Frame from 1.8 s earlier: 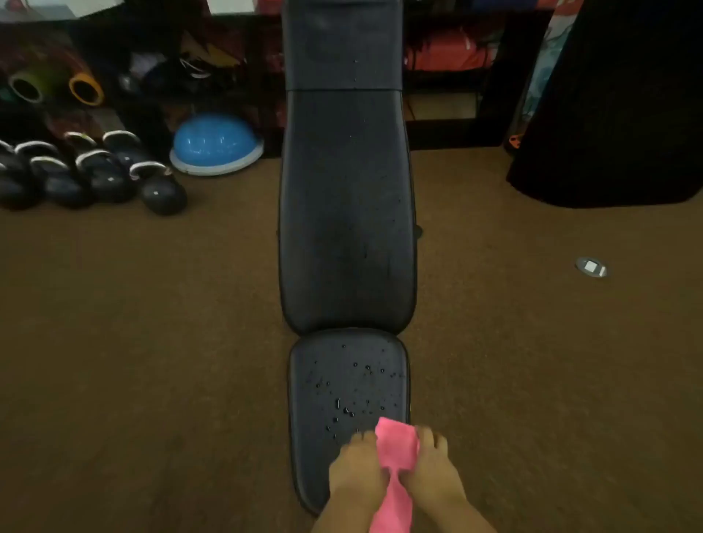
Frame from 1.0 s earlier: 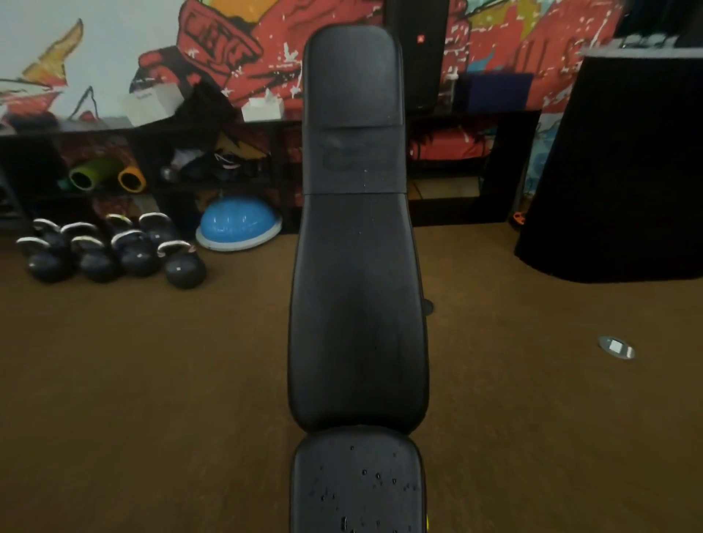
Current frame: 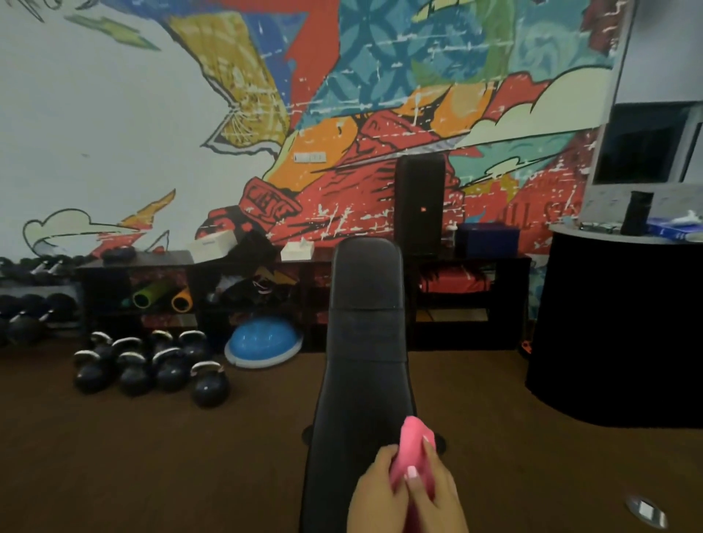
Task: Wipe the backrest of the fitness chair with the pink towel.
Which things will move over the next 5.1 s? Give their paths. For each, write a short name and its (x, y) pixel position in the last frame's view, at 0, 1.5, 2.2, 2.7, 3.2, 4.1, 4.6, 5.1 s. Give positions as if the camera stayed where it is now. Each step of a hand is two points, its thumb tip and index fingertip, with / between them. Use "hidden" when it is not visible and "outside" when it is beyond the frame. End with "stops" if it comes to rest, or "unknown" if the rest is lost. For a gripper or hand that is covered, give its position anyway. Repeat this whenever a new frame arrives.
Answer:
pink towel: hidden hidden (351, 279) (354, 250) (359, 253) (369, 248) (377, 250) (363, 253)

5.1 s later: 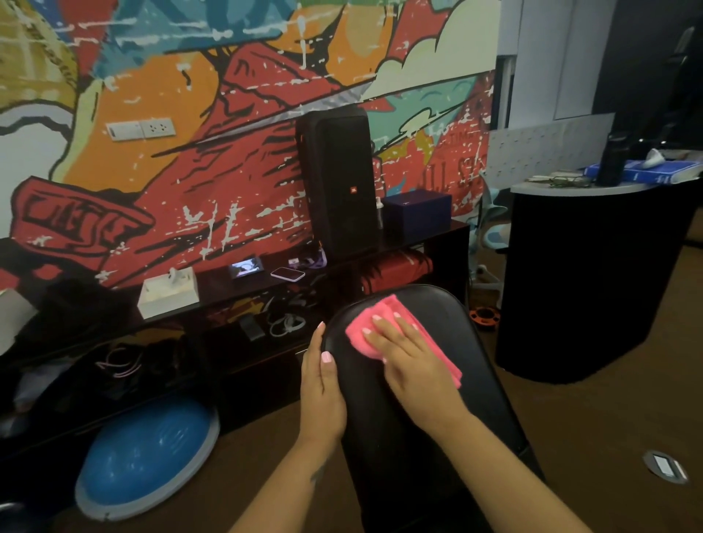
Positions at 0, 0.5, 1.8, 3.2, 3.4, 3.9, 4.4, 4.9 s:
pink towel: (400, 344) (386, 329) (419, 319) (390, 348) (410, 363) (381, 397) (382, 403) (401, 416)
right hand: (390, 358)/(368, 328) (370, 333)/(350, 299) (401, 312)/(388, 280) (374, 356)/(353, 320) (402, 370)/(376, 342) (363, 414)/(339, 377) (363, 419)/(342, 386) (396, 424)/(373, 388)

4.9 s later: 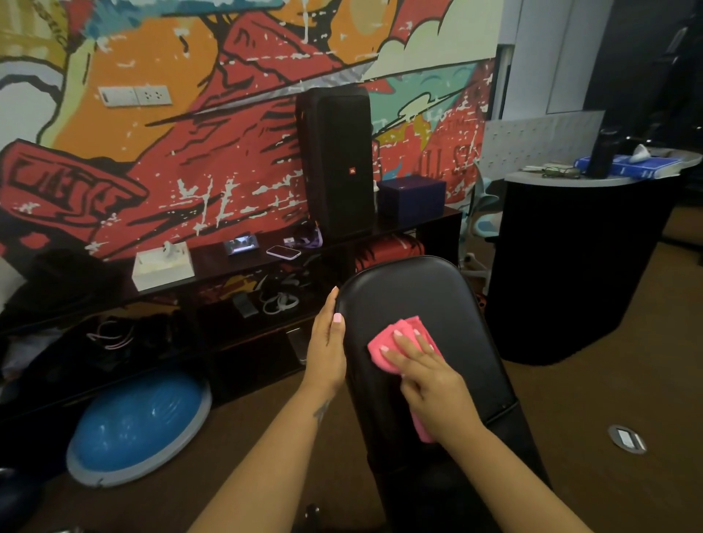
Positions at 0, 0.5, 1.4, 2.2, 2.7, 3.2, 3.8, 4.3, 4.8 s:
pink towel: (411, 371) (432, 405) (399, 359) (405, 358) (416, 306) (435, 320) (445, 323) (441, 313) (468, 332)
left hand: (341, 310)/(337, 286) (339, 310)/(334, 286) (341, 314)/(332, 287) (338, 324)/(329, 301) (339, 321)/(329, 300) (340, 325)/(329, 302) (341, 323)/(329, 301) (334, 322)/(326, 300) (333, 322)/(324, 300)
right hand: (405, 379)/(385, 347) (430, 417)/(402, 387) (380, 364)/(365, 327) (386, 366)/(374, 326) (392, 299)/(390, 262) (422, 320)/(415, 283) (432, 328)/(420, 293) (423, 313)/(412, 278) (447, 323)/(444, 285)

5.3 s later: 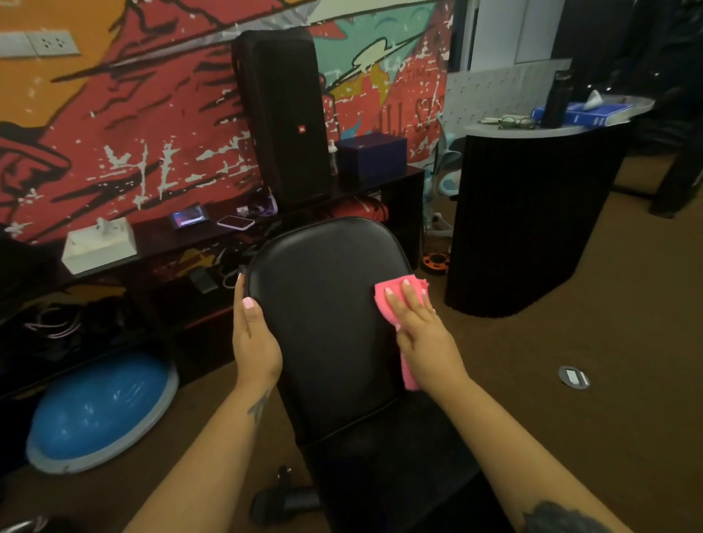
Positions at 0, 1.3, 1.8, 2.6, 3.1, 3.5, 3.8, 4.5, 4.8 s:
pink towel: (409, 325) (417, 365) (424, 373) (385, 374) (369, 372) (375, 397) (315, 419) (320, 454) (329, 447)
left hand: (245, 299)/(239, 275) (249, 297)/(240, 275) (253, 300)/(244, 276) (252, 301)/(243, 277) (252, 299)/(244, 276) (251, 296)/(243, 273) (253, 299)/(245, 276) (257, 298)/(241, 276) (280, 331)/(244, 288)
right hand: (399, 325)/(392, 285) (407, 354)/(415, 310) (420, 363)/(430, 320) (380, 372)/(379, 327) (365, 369)/(365, 321) (372, 392)/(369, 342) (314, 423)/(294, 375) (312, 474)/(286, 428) (324, 441)/(322, 396)

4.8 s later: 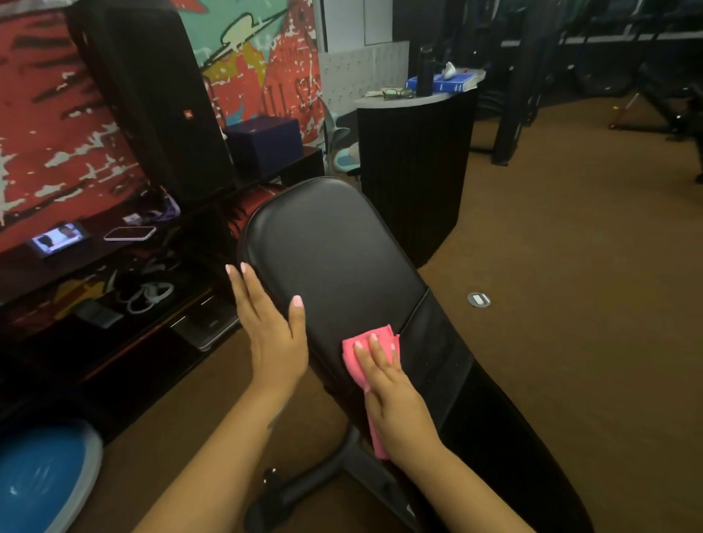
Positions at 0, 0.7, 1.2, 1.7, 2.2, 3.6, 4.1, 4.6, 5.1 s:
pink towel: (376, 380) (383, 390) (401, 387) (418, 409) (417, 432) (426, 429) (415, 403) (429, 371) (442, 366)
left hand: (299, 294)/(243, 265) (311, 332)/(281, 312) (310, 334)/(279, 313) (312, 332)/(280, 310) (306, 331)/(277, 315) (308, 335)/(279, 320) (363, 371)/(302, 341) (374, 375)/(304, 346) (367, 374)/(332, 327)
right hand: (365, 381)/(357, 339) (371, 399)/(362, 355) (396, 387)/(397, 340) (417, 414)/(412, 367) (410, 451)/(399, 403) (423, 443)/(409, 401) (407, 409)/(409, 365) (422, 369)/(422, 329) (438, 361)/(440, 324)

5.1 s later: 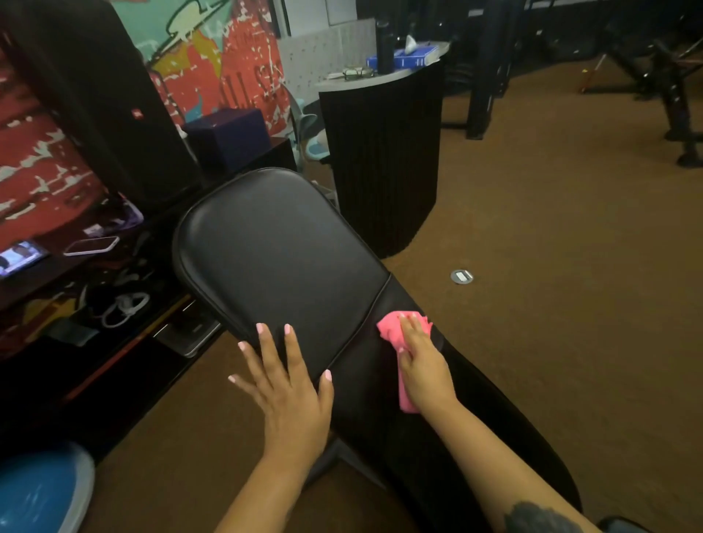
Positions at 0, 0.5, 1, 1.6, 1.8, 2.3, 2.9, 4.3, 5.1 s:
pink towel: (406, 352) (407, 352) (411, 348) (409, 340) (419, 327) (416, 329) (409, 324) (428, 341) (420, 343)
left hand: (327, 369)/(285, 326) (324, 368)/(283, 322) (339, 342)/(292, 311) (340, 340)/(292, 314) (339, 339)/(292, 312) (341, 340)/(292, 312) (339, 342)/(291, 312) (334, 351)/(288, 311) (334, 349)/(287, 308)
right hand: (402, 347)/(402, 309) (406, 353)/(403, 312) (408, 348)/(403, 319) (410, 345)/(401, 312) (420, 321)/(419, 293) (415, 332)/(407, 300) (409, 330)/(401, 299) (428, 340)/(426, 308) (417, 345)/(413, 312)

